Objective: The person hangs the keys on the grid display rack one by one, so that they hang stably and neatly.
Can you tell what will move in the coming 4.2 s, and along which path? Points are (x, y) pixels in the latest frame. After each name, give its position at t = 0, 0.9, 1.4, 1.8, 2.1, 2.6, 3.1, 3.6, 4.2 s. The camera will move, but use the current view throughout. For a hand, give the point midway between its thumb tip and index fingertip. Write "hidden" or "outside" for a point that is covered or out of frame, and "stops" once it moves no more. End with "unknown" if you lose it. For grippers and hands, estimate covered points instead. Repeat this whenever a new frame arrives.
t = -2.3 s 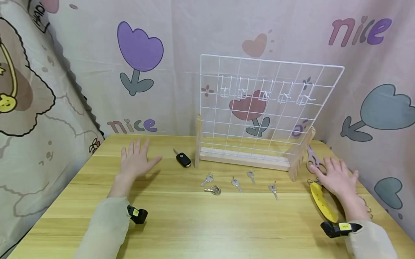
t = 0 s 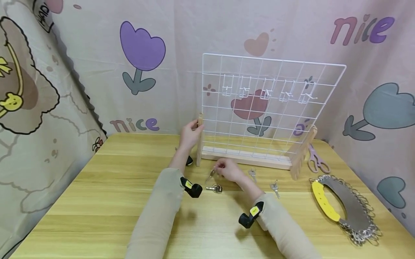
small silver key: (211, 175) (222, 106) (223, 103) stops
silver key with large ring: (215, 189) (215, 189) (215, 189) (215, 189) (215, 189) (215, 189) (214, 189) (215, 193) (216, 197)
right hand: (211, 171) (222, 96) (224, 93) (227, 113) (226, 140) (219, 175) (212, 186) (212, 190) (214, 195)

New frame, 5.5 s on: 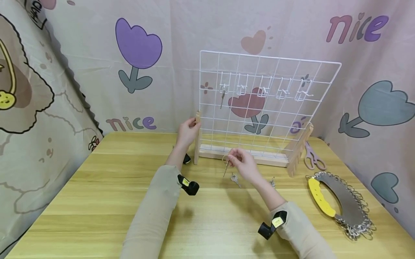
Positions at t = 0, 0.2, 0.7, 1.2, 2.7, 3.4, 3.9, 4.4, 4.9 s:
silver key with large ring: (226, 165) (233, 149) (241, 112) (241, 98) stops
small silver key: (235, 180) (235, 180) (235, 180) (235, 180) (235, 180) (235, 180) (235, 180) (237, 177) (250, 152)
right hand: (225, 158) (233, 142) (244, 104) (245, 89) (242, 144) (231, 174) (231, 177) (236, 170) (246, 148)

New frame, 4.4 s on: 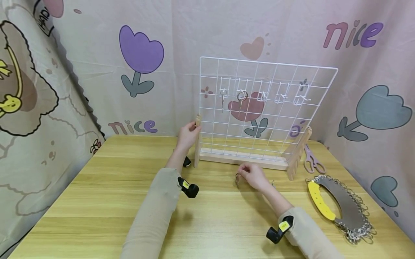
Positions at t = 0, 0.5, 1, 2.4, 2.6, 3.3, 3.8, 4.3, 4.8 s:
small silver key: (237, 180) (249, 155) (259, 131) (264, 106) stops
right hand: (235, 173) (246, 151) (258, 121) (263, 99) (263, 105) (256, 154) (250, 168) (247, 172) (248, 171)

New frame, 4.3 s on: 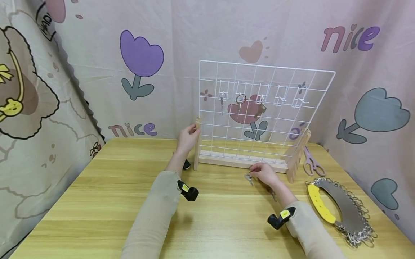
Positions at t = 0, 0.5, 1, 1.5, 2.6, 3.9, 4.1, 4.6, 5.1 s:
small silver key: (249, 178) (249, 180) (253, 172) (264, 158) (284, 113) (278, 112) stops
right hand: (247, 174) (248, 174) (253, 166) (263, 150) (286, 100) (279, 127) (279, 139) (277, 164) (270, 182)

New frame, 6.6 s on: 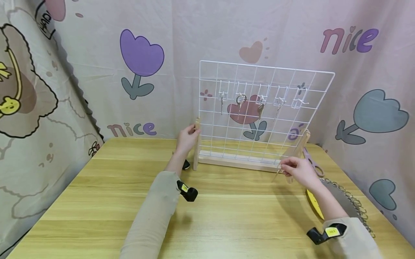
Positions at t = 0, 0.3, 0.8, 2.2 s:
small silver key: (278, 173) (284, 161) (299, 131) hidden
right hand: (279, 166) (287, 153) (303, 123) unknown

